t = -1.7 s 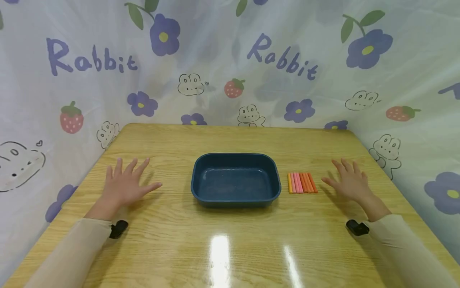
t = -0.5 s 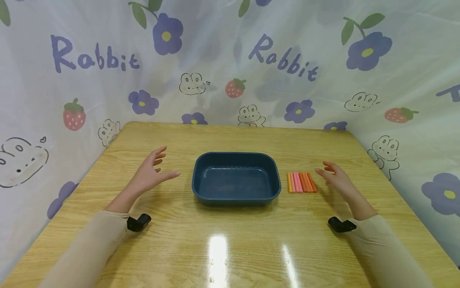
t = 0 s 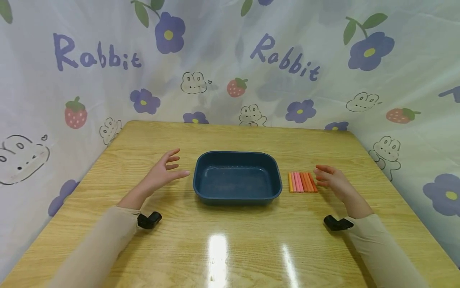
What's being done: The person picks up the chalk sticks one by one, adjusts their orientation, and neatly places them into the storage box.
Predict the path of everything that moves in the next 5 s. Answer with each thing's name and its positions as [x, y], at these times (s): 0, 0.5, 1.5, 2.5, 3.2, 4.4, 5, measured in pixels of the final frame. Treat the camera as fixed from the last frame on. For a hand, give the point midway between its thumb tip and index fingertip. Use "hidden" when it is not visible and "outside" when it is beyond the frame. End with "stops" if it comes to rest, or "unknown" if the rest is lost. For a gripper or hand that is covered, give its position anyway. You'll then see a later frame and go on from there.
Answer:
orange chalk stick: [313, 182] [313, 182] [315, 184] [307, 169] [295, 161] [265, 151] [246, 151]
left hand: [174, 160] [185, 166] [190, 168] stops
right hand: [310, 169] [306, 177] [306, 179] [303, 164] [292, 156] [262, 147] [241, 146]

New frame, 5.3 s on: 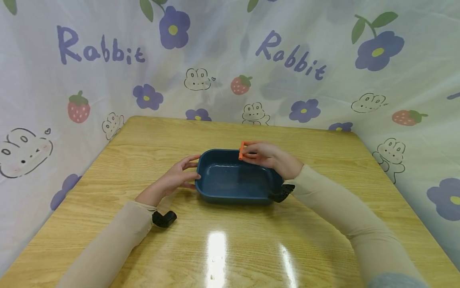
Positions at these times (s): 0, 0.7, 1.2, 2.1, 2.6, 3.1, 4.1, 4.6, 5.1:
orange chalk stick: [242, 150] [222, 154] [213, 164] [206, 175] [208, 178] stops
right hand: [236, 147] [215, 152] [203, 163] [199, 174] [203, 166] [206, 162] [234, 170] [250, 177] [263, 183]

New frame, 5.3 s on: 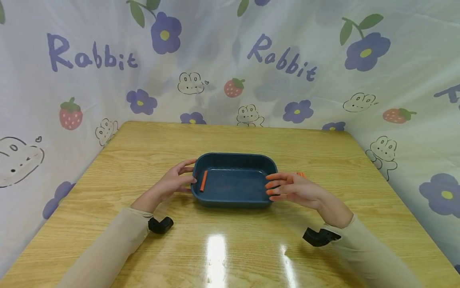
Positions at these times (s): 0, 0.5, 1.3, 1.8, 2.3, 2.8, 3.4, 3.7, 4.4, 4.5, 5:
orange chalk stick: hidden hidden [306, 183] [306, 183] [307, 182] [306, 176] [297, 166] [289, 163] [273, 159] [271, 158] [257, 155]
right hand: [264, 185] [281, 182] [301, 176] [301, 177] [300, 179] [300, 174] [293, 163] [285, 160] [269, 156] [267, 155] [252, 153]

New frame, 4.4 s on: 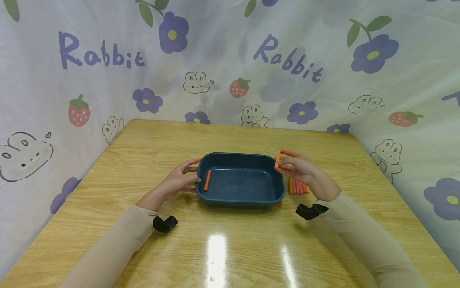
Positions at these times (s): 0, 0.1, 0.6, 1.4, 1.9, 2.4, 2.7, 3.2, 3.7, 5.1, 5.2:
orange chalk stick: [277, 159] [275, 158] [261, 155] [241, 156] [226, 161] [217, 169] [213, 173] [213, 176] [210, 179] stops
right hand: [274, 156] [271, 156] [256, 153] [232, 154] [218, 161] [208, 171] [204, 176] [204, 180] [205, 173] [244, 162] [247, 161]

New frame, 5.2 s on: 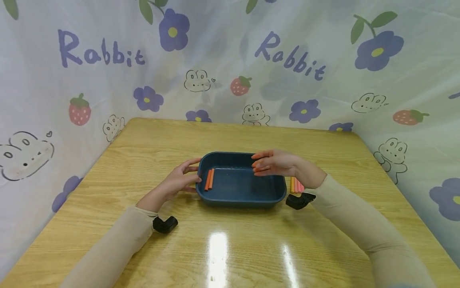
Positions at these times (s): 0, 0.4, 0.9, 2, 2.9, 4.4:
orange chalk stick: hidden [308, 184] [308, 184] [308, 184] [308, 184] [297, 168]
right hand: [248, 161] [266, 158] [282, 163] [300, 173] [301, 178] [294, 165]

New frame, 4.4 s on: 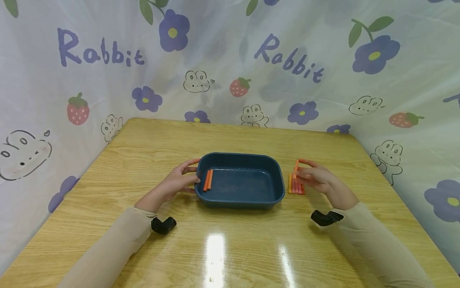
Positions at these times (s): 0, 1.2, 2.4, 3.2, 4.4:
orange chalk stick: [296, 169] [268, 155] [233, 161] [218, 172] [213, 179]
right hand: [293, 166] [265, 152] [227, 159] [210, 172] [207, 176]

